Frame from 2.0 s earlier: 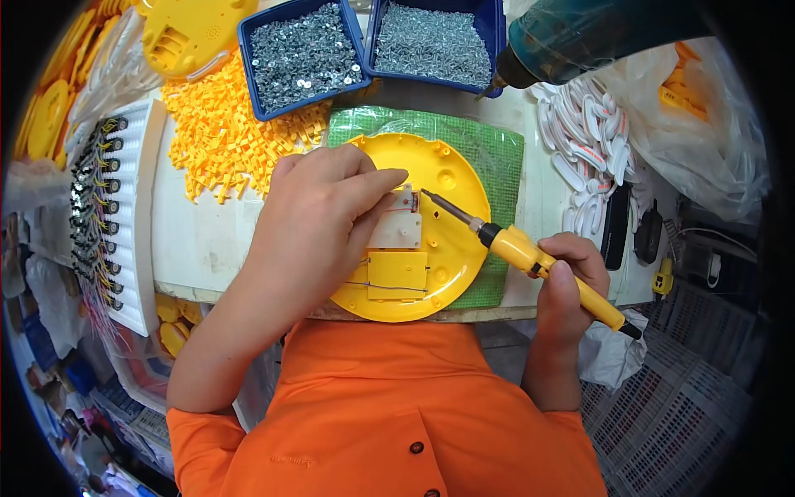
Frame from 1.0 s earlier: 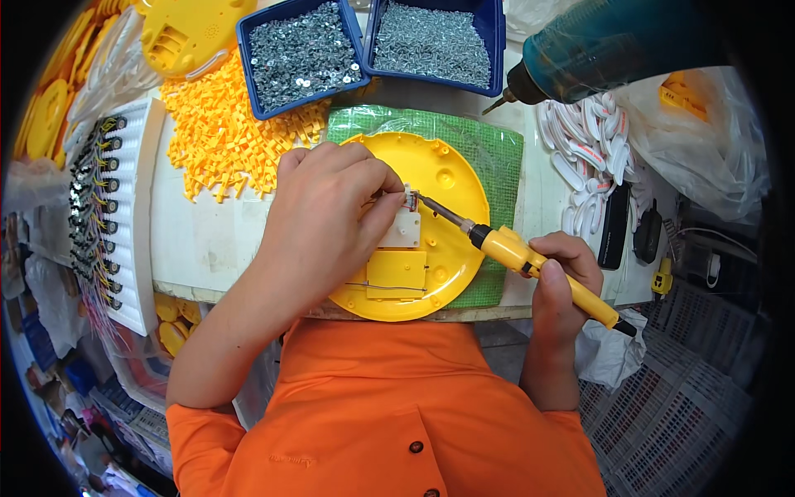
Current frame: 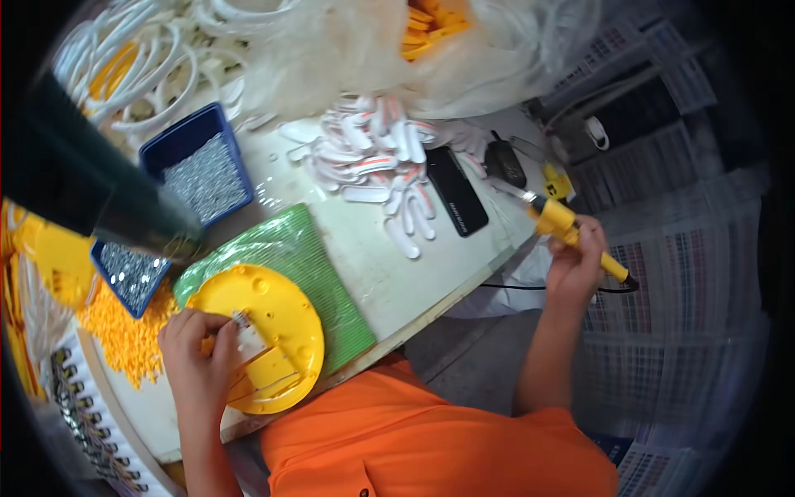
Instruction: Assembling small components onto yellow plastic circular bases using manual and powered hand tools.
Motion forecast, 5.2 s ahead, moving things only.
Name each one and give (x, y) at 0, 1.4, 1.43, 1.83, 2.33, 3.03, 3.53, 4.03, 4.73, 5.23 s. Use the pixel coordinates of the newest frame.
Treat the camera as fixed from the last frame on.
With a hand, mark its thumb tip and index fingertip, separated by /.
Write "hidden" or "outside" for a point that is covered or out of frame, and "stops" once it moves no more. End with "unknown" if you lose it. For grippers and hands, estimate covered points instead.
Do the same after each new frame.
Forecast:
yellow soldering iron: (565, 224) (565, 178) stops
small wired switch: hidden (208, 401) (209, 401) (222, 398) (229, 392) (228, 387) (211, 375) (218, 373) (218, 372) (217, 365)
left hand: (231, 330)/(225, 333) (192, 388)/(177, 366) (199, 400)/(184, 375) (221, 402)/(220, 381) (148, 350)/(141, 348) (145, 318)/(138, 323) (197, 371)/(198, 368) (211, 374)/(216, 369) (214, 373)/(205, 360) (209, 369)/(210, 352)
right hand: (585, 230)/(571, 219) (314, 309)/(289, 286) (294, 327)/(263, 306) (235, 404)/(209, 393) (243, 394)/(219, 385) (244, 392)/(218, 380) (228, 379)/(204, 363) (234, 380)/(209, 366) (236, 376)/(213, 360) (233, 367)/(213, 352)

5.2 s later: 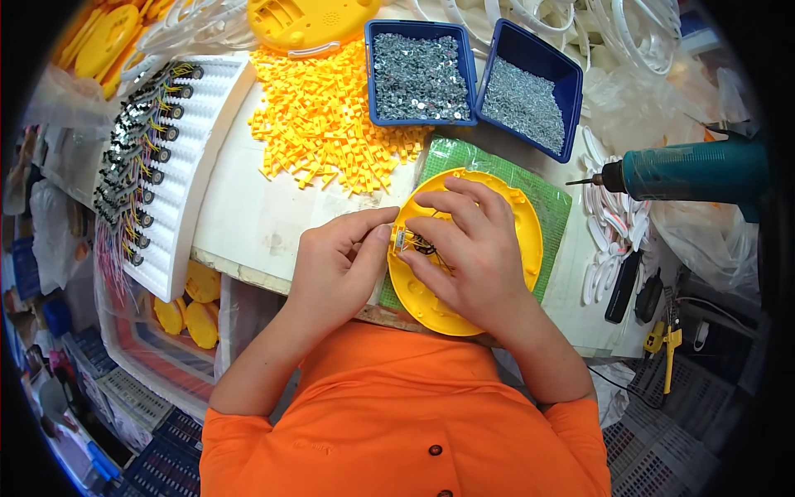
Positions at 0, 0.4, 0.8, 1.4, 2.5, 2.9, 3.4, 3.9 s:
small white curved label piece: hidden hidden hidden hidden (607, 210) (490, 176) (507, 184) (507, 184)
left hand: (384, 233)/(393, 219) (384, 237)/(397, 221) (398, 243)/(402, 212) (378, 248)/(418, 233) (386, 242)/(409, 222) (387, 241)/(411, 224) (367, 245)/(392, 226) (366, 227)/(387, 209)
right hand: (413, 254)/(418, 227) (418, 264)/(422, 236) (472, 266)/(477, 224) (462, 277)/(482, 227) (584, 190)/(587, 174) (508, 191)/(511, 182) (522, 241)/(534, 223) (671, 172)/(674, 169)

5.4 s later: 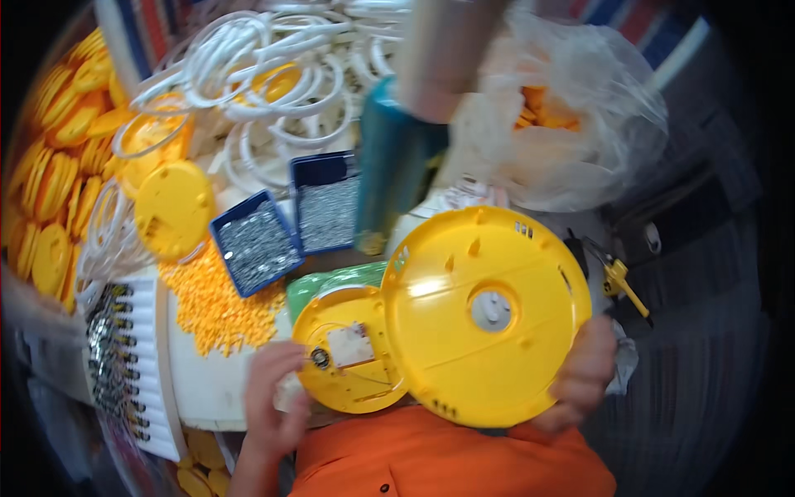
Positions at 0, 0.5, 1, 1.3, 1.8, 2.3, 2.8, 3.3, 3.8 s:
yellow round cover with center hole: (487, 314) (328, 347) (330, 381) (319, 370) (316, 359) (339, 360) (335, 371) (331, 375) (341, 379)
white plastic ring: hidden hidden hidden (328, 13) (598, 114) (345, 366) (343, 378) stops
left hand: (313, 393)/(301, 355) (316, 427)/(330, 359) (259, 416)/(293, 375) (241, 402)/(280, 361) (232, 377)/(270, 346) (239, 358)/(283, 334) (220, 365)/(277, 336) (216, 371)/(270, 338) (258, 409)/(283, 351)
right hand: (543, 413)/(547, 388) (504, 277)/(510, 266) (326, 103)/(328, 93) (347, 11)/(352, 6) (617, 88)/(621, 80) (403, 304)/(396, 287) (389, 320)/(381, 298) (396, 323)/(387, 304) (401, 319)/(391, 304)

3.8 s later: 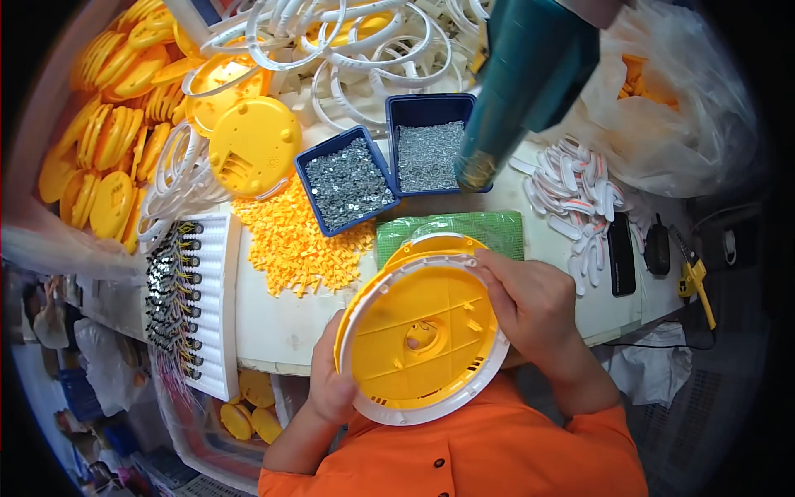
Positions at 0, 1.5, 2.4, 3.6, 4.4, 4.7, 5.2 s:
yellow round base with battery compartment: (439, 246) hidden (432, 310) (458, 310) (453, 289) stops
small white curved label piece: (440, 236) hidden hidden (484, 273) hidden hidden hidden
yellow round cover with center hole: (420, 335) (478, 303) (453, 303) (466, 336) hidden hidden hidden
white plastic ring: (424, 340) (484, 305) hidden hidden hidden hidden hidden
left hand: (324, 362)/(358, 298) (365, 299)/(380, 276) (388, 310)/(389, 284) (432, 345)/(401, 286) (410, 346)/(429, 329) (423, 352)/(436, 325) (417, 172)/(413, 155)
right hand: (492, 276)/(484, 257) (475, 309)/(460, 273) (473, 321)/(467, 282) (525, 291)/(503, 261) (501, 324)/(501, 307) (474, 189)/(473, 178) (474, 164)/(473, 154)

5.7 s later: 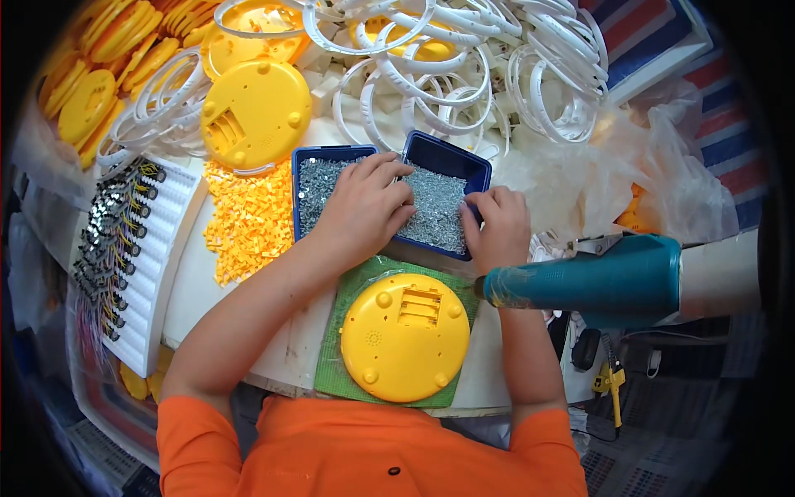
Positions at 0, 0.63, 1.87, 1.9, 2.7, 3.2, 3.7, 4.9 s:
left hand: (407, 213)/(403, 202) (411, 221)/(408, 209) (366, 337)/(371, 329) (365, 337)/(371, 330) (371, 329)/(380, 319) (416, 218)/(415, 210) (390, 263)/(388, 259) (407, 231)/(404, 221)
right hand: (460, 210)/(466, 207) (434, 228)/(436, 222) (443, 343)/(444, 335) (443, 343)/(444, 334) (445, 229)/(449, 220) (464, 228)/(460, 217) (454, 289)/(453, 290) (448, 227)/(451, 221)

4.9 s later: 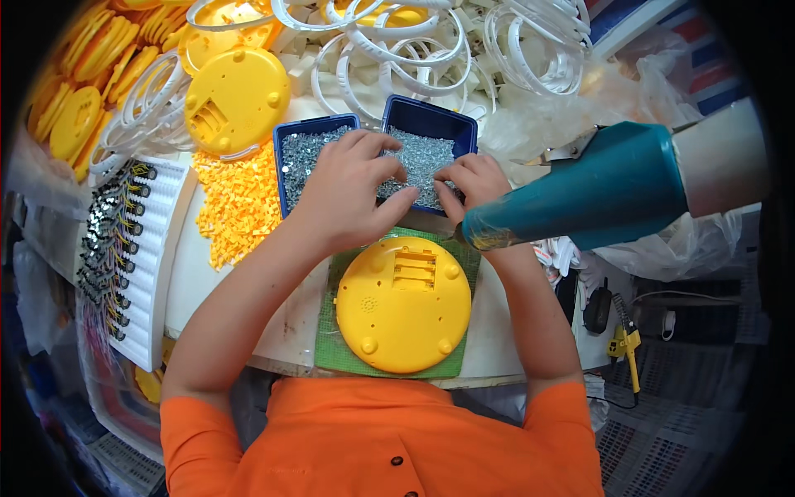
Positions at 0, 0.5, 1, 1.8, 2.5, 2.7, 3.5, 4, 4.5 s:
teal electric screwdriver: (584, 193) (584, 193) (584, 193) (584, 193) (584, 193) (584, 193) (584, 193) (611, 241) (564, 302)
left hand: (395, 193)/(391, 184) (396, 174)/(394, 167) (339, 252)/(336, 243) (323, 307)/(338, 286) (406, 183)/(405, 172) (409, 169)/(406, 159) (352, 358)/(358, 351) (366, 354)/(378, 332) (443, 277)/(441, 251)
right hand: (438, 187)/(441, 180) (480, 296)/(481, 292) (475, 315)/(475, 307) (443, 190)/(446, 180) (493, 284)/(498, 279) (462, 357)/(466, 351) (514, 304)/(529, 266) (672, 295)/(549, 186) (590, 336)/(505, 252)

